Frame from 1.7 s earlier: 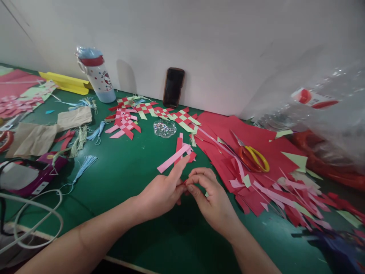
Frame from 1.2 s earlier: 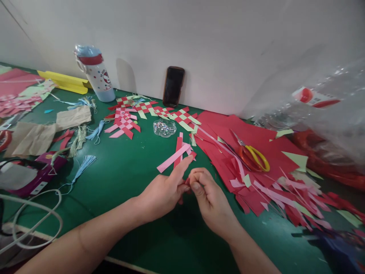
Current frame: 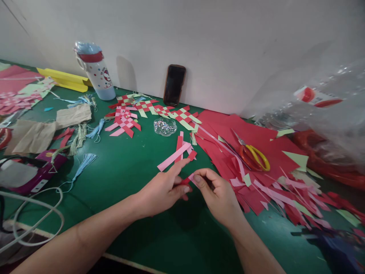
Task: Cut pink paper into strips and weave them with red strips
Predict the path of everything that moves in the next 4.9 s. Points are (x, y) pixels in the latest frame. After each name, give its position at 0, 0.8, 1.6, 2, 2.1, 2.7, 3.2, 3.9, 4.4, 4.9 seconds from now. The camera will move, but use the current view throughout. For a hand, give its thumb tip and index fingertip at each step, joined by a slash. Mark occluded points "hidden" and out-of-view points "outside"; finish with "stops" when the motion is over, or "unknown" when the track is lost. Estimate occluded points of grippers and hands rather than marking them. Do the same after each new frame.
folded red paper strip: (184, 183) (167, 216) (164, 242) (151, 230) (151, 230) (169, 237) (178, 227) stops
folded pink paper strip: (192, 178) (188, 185) (171, 189) (165, 197) (168, 195) (156, 194) stops
left hand: (187, 187)/(190, 162) (188, 185)/(184, 186) (149, 196)/(156, 195) (138, 211)/(147, 202) (137, 223)/(150, 210) (140, 254)/(148, 228) (145, 261)/(152, 225) (141, 261)/(153, 226) (140, 265)/(155, 228) (140, 262)/(155, 226)
right hand: (194, 174)/(192, 179) (190, 182)/(189, 188) (190, 202)/(181, 195) (160, 261)/(148, 241) (162, 260)/(148, 240) (193, 244)/(173, 236) (170, 242)/(158, 226) (171, 243)/(159, 228) (189, 246)/(180, 236) (186, 229)/(180, 224)

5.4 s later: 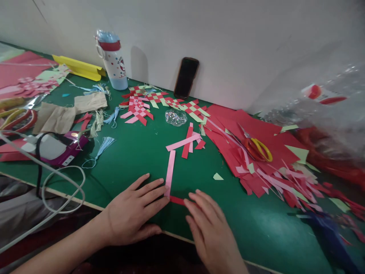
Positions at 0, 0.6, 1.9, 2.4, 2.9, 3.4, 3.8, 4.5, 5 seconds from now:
folded red paper strip: (181, 202) (196, 206) (182, 202) (179, 201) (173, 201) (175, 202) (175, 201) (177, 201) (193, 205)
folded pink paper strip: (171, 174) (180, 179) (165, 176) (175, 178) (173, 174) (173, 176) (174, 175) (171, 174) (171, 174)
left hand: (160, 227)/(170, 199) (157, 235)/(170, 202) (160, 233)/(170, 203) (158, 231)/(169, 204) (159, 236)/(171, 203) (159, 234)/(170, 201) (158, 232)/(170, 200) (158, 230)/(170, 200) (162, 235)/(172, 202)
right hand: (193, 214)/(185, 202) (190, 221)/(181, 206) (188, 219)/(179, 207) (191, 219)/(180, 207) (180, 209)/(172, 198) (190, 205)/(176, 198) (192, 205)/(177, 198) (184, 219)/(175, 209) (214, 210)/(208, 204)

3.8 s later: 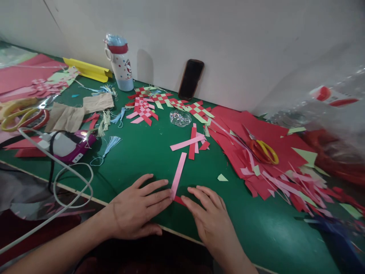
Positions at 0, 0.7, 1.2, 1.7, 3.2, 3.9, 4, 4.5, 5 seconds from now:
folded red paper strip: (180, 200) (182, 201) (197, 205) (206, 202) (207, 201) (203, 202) (207, 202) stops
folded pink paper strip: (187, 142) (187, 142) (187, 142) (187, 142) (187, 142) (187, 142) (187, 142) (186, 144) (213, 148)
left hand: (163, 230)/(175, 199) (163, 228)/(175, 199) (167, 233)/(177, 201) (177, 238)/(182, 204) (176, 238)/(183, 204) (175, 238)/(185, 203) (176, 239)/(184, 203) stops
right hand: (196, 204)/(182, 197) (189, 218)/(180, 208) (218, 211)/(212, 205) (200, 218)/(195, 202) (195, 215)/(189, 201) (214, 209)/(206, 198) (218, 194)/(209, 182) (205, 143)/(192, 136) (217, 139)/(215, 138)

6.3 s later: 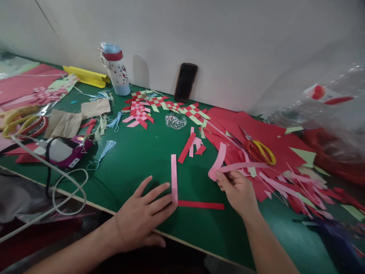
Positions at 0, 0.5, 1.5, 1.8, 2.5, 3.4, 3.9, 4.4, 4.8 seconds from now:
folded pink paper strip: (225, 165) (226, 163) (231, 171) stops
folded red paper strip: (187, 148) (187, 148) (186, 147) (221, 129) (207, 196) (181, 154) (174, 147) stops
left hand: (167, 250)/(178, 205) (165, 246)/(177, 205) (166, 242)/(177, 205) (166, 243)/(178, 205) (178, 219)/(178, 208) stops
right hand: (216, 171)/(218, 179) (216, 170)/(220, 179) (193, 131)/(198, 133) (234, 121)/(238, 119) (201, 169)/(194, 165) (179, 146)/(175, 144) (174, 156)/(175, 160) stops

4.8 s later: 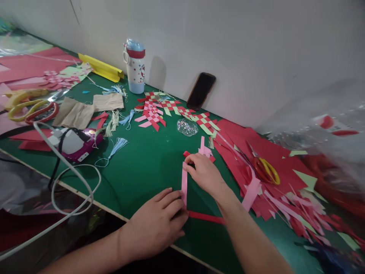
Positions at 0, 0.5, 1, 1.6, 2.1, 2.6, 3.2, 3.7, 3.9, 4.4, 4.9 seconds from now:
folded pink paper strip: (184, 186) (186, 186) (188, 187) (188, 190) (187, 195) (186, 188) (185, 187) (186, 190) (192, 190) stops
folded red paper strip: (187, 155) (187, 155) (187, 155) (187, 155) (187, 155) (200, 164) (208, 185) (218, 182) (221, 174) (217, 170) (209, 175)
right hand: (186, 165)/(187, 167) (191, 165)/(187, 164) (200, 171)/(195, 169) (212, 183)/(202, 180) (217, 203)/(208, 204) (203, 166)/(202, 164) (216, 183)/(214, 185) (227, 187)/(224, 188) (231, 183)/(228, 183) (225, 177)/(223, 178) (218, 181)/(216, 183)

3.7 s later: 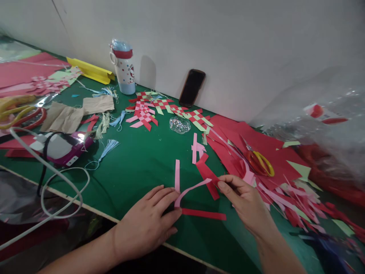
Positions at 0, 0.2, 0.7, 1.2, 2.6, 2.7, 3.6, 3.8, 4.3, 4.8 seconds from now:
folded red paper strip: (209, 177) (211, 169) (207, 165) (198, 170) (190, 198) (191, 199) (188, 205) stops
right hand: (217, 181)/(216, 182) (221, 177)/(219, 178) (215, 172)/(214, 172) (208, 176)/(207, 178) (199, 207)/(190, 196) (202, 207)/(191, 196) (192, 205)/(183, 202) stops

